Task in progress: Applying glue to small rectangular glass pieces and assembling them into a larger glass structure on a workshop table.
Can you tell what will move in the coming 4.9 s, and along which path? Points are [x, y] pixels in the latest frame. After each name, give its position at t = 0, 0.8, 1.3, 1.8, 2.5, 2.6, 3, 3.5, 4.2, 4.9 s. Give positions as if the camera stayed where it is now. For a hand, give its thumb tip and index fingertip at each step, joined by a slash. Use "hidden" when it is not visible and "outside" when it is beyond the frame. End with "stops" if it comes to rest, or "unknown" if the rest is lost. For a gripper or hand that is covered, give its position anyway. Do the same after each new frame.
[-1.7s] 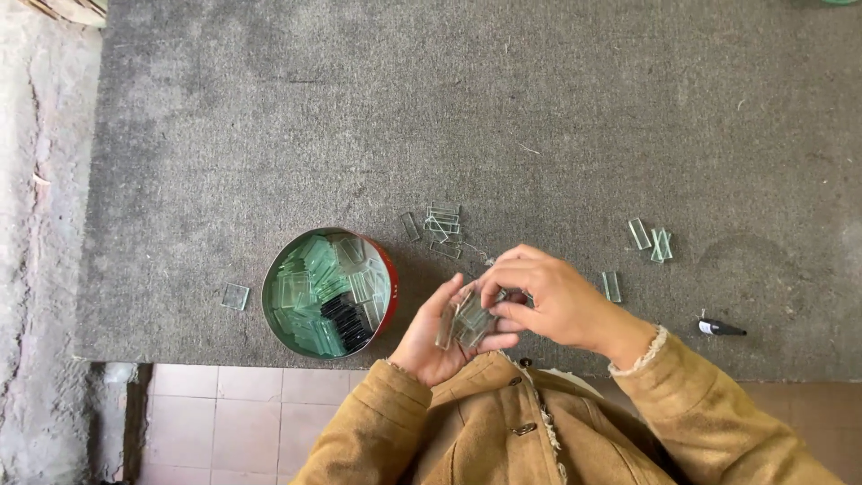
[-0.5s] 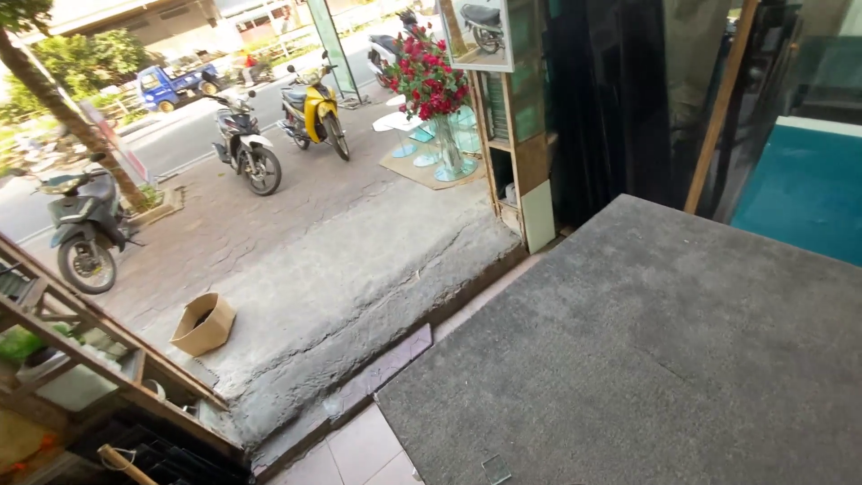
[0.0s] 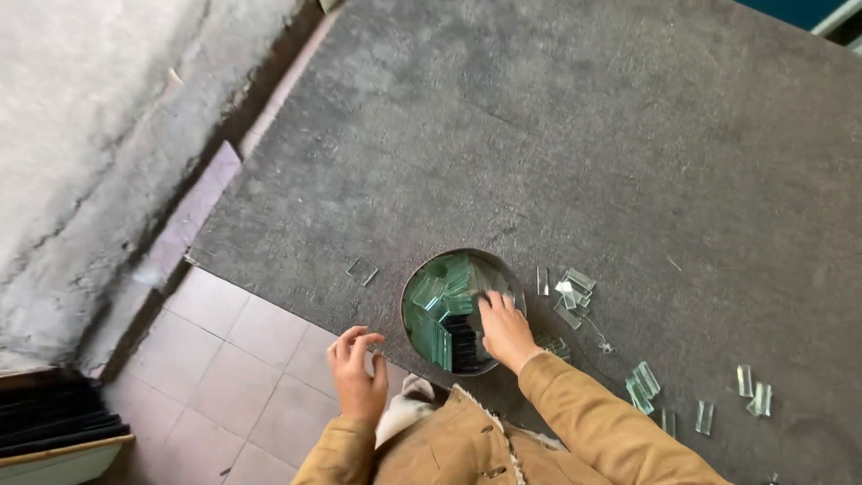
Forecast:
left hand: [376, 356]/[382, 345] [370, 341]/[378, 337] [373, 341]/[382, 337] [376, 343]/[386, 339] [378, 343]/[391, 340] [378, 342]/[392, 340] [379, 342]/[392, 340] [385, 338]/[398, 335] [499, 337]/[497, 314] [488, 331]/[473, 309]
right hand: [493, 338]/[484, 303] [491, 350]/[486, 313] [489, 351]/[485, 330] [486, 341]/[480, 328] [482, 353]/[474, 325] [483, 353]/[475, 326] [485, 347]/[481, 333] [508, 316]/[502, 306] [586, 395]/[588, 375] [588, 387]/[587, 371]

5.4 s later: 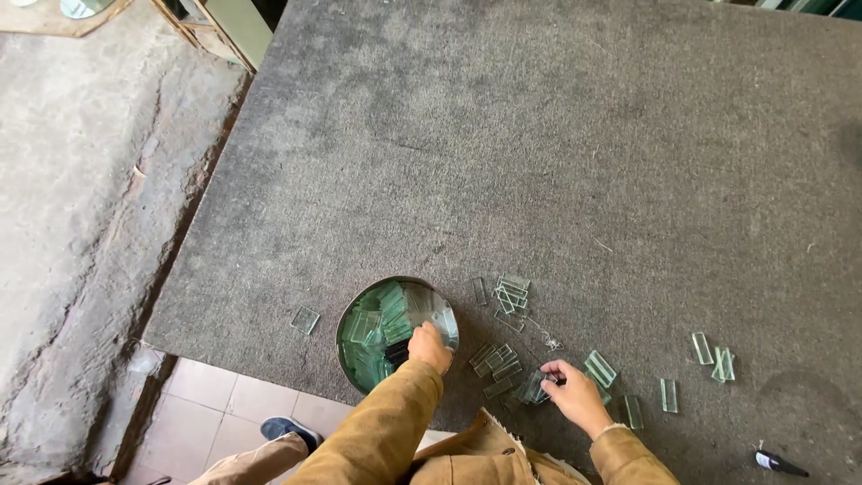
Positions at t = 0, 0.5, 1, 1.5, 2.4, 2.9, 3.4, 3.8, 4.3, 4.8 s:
left hand: [452, 350]/[430, 331] [449, 346]/[439, 349] [446, 345]/[439, 348] [440, 348]/[436, 359] [444, 343]/[444, 331] [436, 330]/[444, 319] [529, 364]/[538, 350] [443, 332]/[450, 317] [425, 333]/[439, 312] [430, 332]/[446, 315]
right hand: [542, 382]/[541, 371] [543, 380]/[541, 371] [545, 381]/[542, 367] [538, 376]/[535, 365] [541, 381]/[541, 366] [549, 386]/[551, 370] [570, 418]/[565, 403] [567, 423]/[563, 412] [516, 414]/[512, 402] [517, 415]/[514, 402]

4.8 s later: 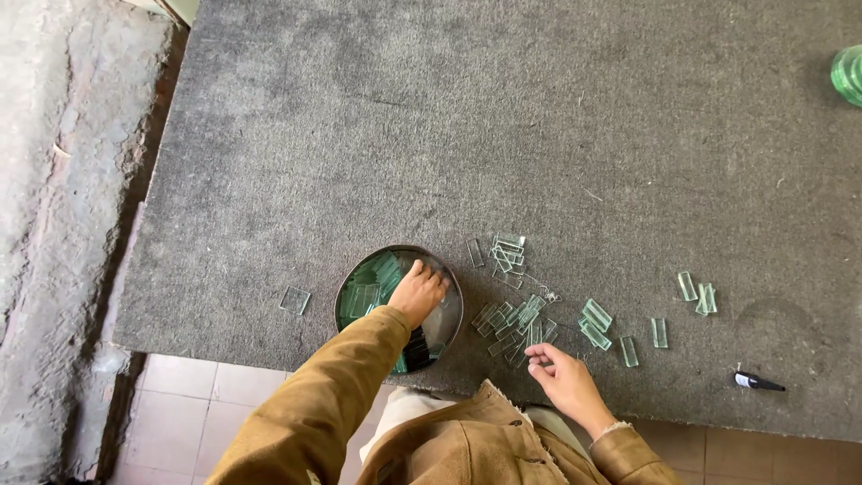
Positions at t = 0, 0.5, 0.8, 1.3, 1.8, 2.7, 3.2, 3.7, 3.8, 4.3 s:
small stack of clear glass pieces: hidden hidden [411, 280] [362, 385] [365, 392] [364, 374] [360, 396] [351, 417] [343, 446] [339, 439]
left hand: [429, 297]/[445, 279] [427, 302]/[439, 295] [413, 284]/[413, 275] [358, 362]/[363, 360] [368, 378]/[377, 370] [355, 344]/[359, 350] [351, 373]/[367, 381] [349, 395]/[354, 397] [345, 408]/[345, 413] [337, 413]/[342, 417]
right hand: [530, 369]/[525, 356] [475, 359]/[471, 347] [433, 362]/[440, 346] [432, 362]/[449, 352] [443, 341]/[447, 348] [375, 353]/[375, 342] [427, 261]/[424, 233] [413, 283]/[421, 265] [425, 278]/[419, 261] [424, 283]/[423, 262]

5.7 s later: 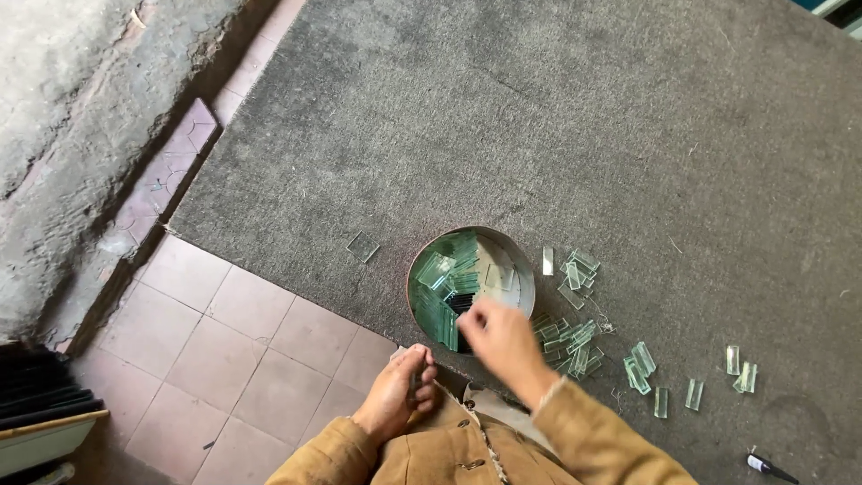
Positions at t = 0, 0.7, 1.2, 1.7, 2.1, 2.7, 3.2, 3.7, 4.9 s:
round metal tin of glass pieces: [470, 290] [470, 290] [470, 290] [470, 290] [470, 290] [470, 290] [470, 290] [470, 290] [427, 177]
square clear glass piece: [364, 247] [364, 247] [364, 247] [364, 247] [366, 247] [416, 393] hidden hidden hidden
small stack of clear glass pieces: [414, 377] [382, 376] [395, 431] [378, 436] [389, 412] [402, 383] [378, 376] [353, 369] [320, 318]
left hand: [426, 348]/[427, 362] [389, 351]/[389, 362] [403, 392]/[403, 426] [391, 420]/[390, 432] [374, 264]/[346, 248] [408, 408]/[399, 377] [426, 440]/[407, 453] [374, 366]/[353, 389] [325, 289]/[337, 320]
right hand: [463, 320]/[465, 326] [497, 292]/[486, 273] [543, 456]/[519, 429] outside [484, 480]/[483, 462] [475, 481]/[453, 459] outside [482, 406]/[477, 392] [451, 225]/[461, 212]

